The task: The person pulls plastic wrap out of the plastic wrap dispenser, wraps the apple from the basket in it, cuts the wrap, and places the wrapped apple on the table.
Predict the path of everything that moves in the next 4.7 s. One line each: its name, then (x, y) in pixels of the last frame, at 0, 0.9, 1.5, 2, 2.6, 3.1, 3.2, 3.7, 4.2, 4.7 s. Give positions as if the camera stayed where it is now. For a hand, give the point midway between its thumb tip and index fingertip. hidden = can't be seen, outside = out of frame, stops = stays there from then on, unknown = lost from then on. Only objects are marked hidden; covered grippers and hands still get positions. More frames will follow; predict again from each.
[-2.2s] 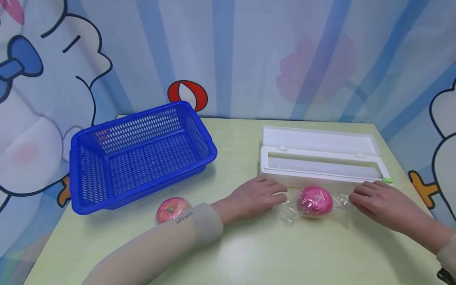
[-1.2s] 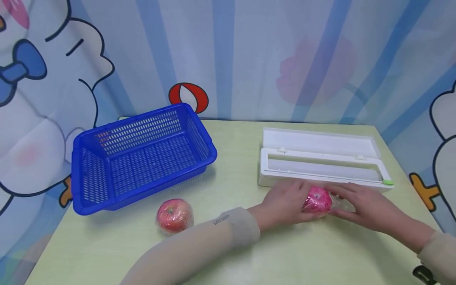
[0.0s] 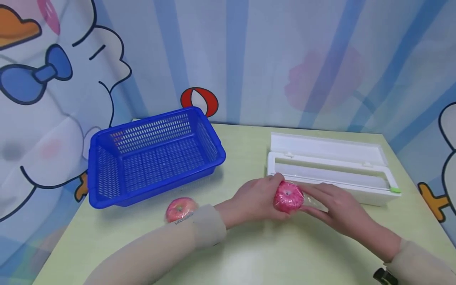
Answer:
pink apple in plastic wrap: (288, 197) (264, 184) (261, 180) (260, 176) (264, 177) (265, 176) (265, 175) (268, 176) (264, 177) (267, 180)
left hand: (283, 196) (261, 182) (259, 178) (259, 175) (261, 174) (261, 173) (261, 172) (263, 172) (261, 173) (262, 176)
right hand: (295, 195) (272, 179) (279, 170) (295, 161) (286, 163) (287, 163) (289, 163) (291, 164) (286, 166) (283, 170)

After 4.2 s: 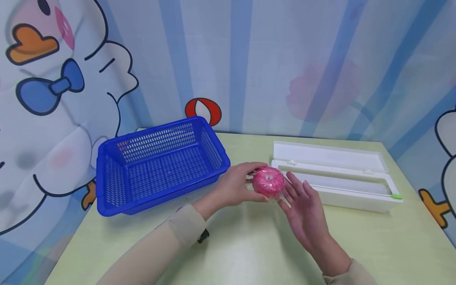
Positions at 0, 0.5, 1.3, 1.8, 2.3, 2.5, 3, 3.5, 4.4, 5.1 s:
pink apple in plastic wrap: (269, 183) (271, 186) (273, 193) (272, 195) (268, 194) (270, 196) (270, 201) (268, 201) (273, 198) (276, 190)
left hand: (265, 179) (266, 182) (268, 188) (267, 189) (264, 190) (265, 191) (265, 196) (264, 196) (267, 192) (266, 183)
right hand: (290, 172) (287, 176) (281, 184) (277, 184) (297, 191) (293, 193) (280, 196) (284, 190) (274, 189) (277, 182)

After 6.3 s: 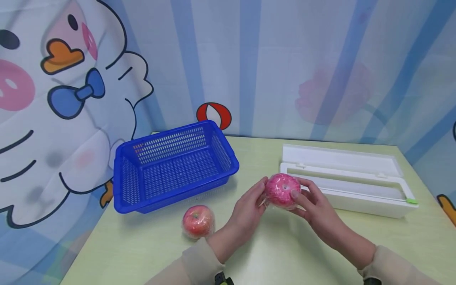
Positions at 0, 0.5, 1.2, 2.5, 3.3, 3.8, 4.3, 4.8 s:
pink apple in plastic wrap: (282, 191) (283, 190) (286, 193) (284, 193) (283, 193) (269, 200) (249, 213) (245, 225)
left hand: (262, 178) (264, 179) (261, 180) (257, 184) (265, 187) (260, 194) (241, 208) (237, 218)
right hand: (285, 182) (286, 182) (290, 185) (288, 186) (285, 187) (274, 189) (252, 205) (248, 216)

